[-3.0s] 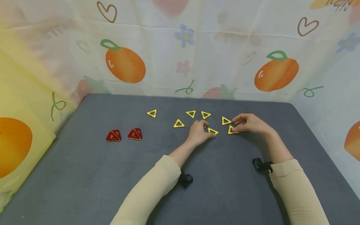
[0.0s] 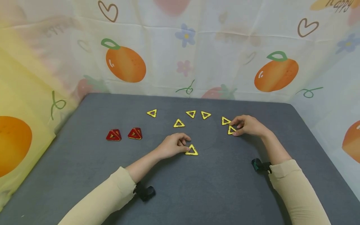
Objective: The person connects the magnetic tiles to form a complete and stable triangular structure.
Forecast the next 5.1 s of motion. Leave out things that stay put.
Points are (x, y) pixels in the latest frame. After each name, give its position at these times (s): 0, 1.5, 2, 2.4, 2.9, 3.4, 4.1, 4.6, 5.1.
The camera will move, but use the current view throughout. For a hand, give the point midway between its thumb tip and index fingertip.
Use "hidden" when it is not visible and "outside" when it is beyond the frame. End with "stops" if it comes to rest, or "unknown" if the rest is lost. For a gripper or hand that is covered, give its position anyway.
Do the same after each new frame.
yellow and red triangular magnetic tile: (232, 131) (232, 131) (232, 129) (227, 128) (211, 131) (199, 142) (197, 147) stops
right hand: (227, 129) (228, 130) (228, 129) (224, 127) (208, 130) (195, 139) (192, 146) (191, 149) (189, 150)

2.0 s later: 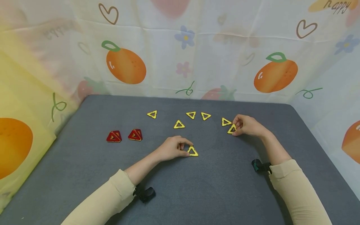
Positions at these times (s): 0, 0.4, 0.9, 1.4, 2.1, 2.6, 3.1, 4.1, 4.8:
yellow and red triangular magnetic tile: (232, 129) (227, 129) (211, 132) (199, 143) (197, 148) stops
left hand: (188, 150) (189, 150) (189, 150) (189, 150) (189, 150) (188, 150) (187, 151) (181, 135) (153, 110)
right hand: (228, 130) (224, 128) (208, 131) (195, 140) (192, 147) (191, 150) stops

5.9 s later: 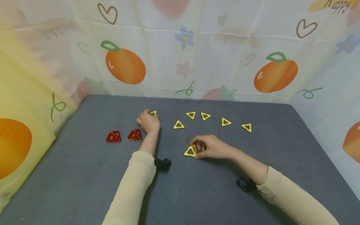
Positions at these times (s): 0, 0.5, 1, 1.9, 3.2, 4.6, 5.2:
yellow and red triangular magnetic tile: (153, 114) (153, 115) (156, 113) (177, 132) (186, 147) (188, 148) (189, 149)
left hand: (150, 112) (151, 115) (153, 111) (176, 131) (184, 146) (186, 149) (186, 150)

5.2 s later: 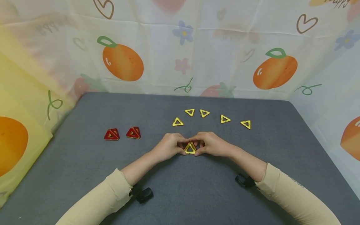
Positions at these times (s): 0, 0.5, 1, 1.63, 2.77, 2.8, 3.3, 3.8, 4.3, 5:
left hand: (185, 147) (185, 147) (185, 148) (181, 140) (173, 119) (173, 119) (175, 119) (175, 120) (173, 119) (179, 122)

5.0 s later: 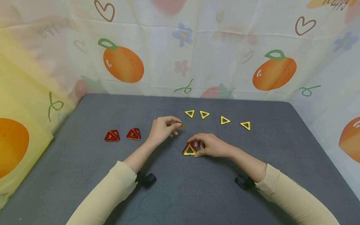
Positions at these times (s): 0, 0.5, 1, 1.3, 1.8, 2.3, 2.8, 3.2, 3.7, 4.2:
yellow and red triangular magnetic tile: (180, 124) (186, 131) (191, 147) (191, 149) stops
left hand: (179, 124) (181, 128) (189, 141) (189, 144) (189, 146) (189, 147) (187, 147) stops

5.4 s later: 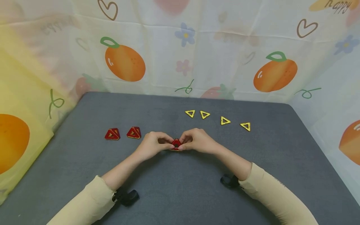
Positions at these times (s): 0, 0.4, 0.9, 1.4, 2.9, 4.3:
yellow and red triangular magnetic tile: (175, 149) (157, 148) (130, 152) (109, 155) (103, 155) (106, 154)
yellow and red triangular magnetic tile: (179, 142) (160, 141) (133, 146) (112, 148) stops
yellow and red triangular magnetic tile: (174, 142) (155, 141) (128, 146) (108, 148) (102, 148) (104, 149)
yellow and red triangular magnetic tile: (175, 146) (157, 144) (130, 149) (109, 151) (103, 151) (105, 152)
left hand: (171, 144) (153, 143) (125, 146) (105, 150) (98, 148) (113, 119)
right hand: (176, 147) (158, 145) (131, 149) (110, 152) (108, 151) (226, 111)

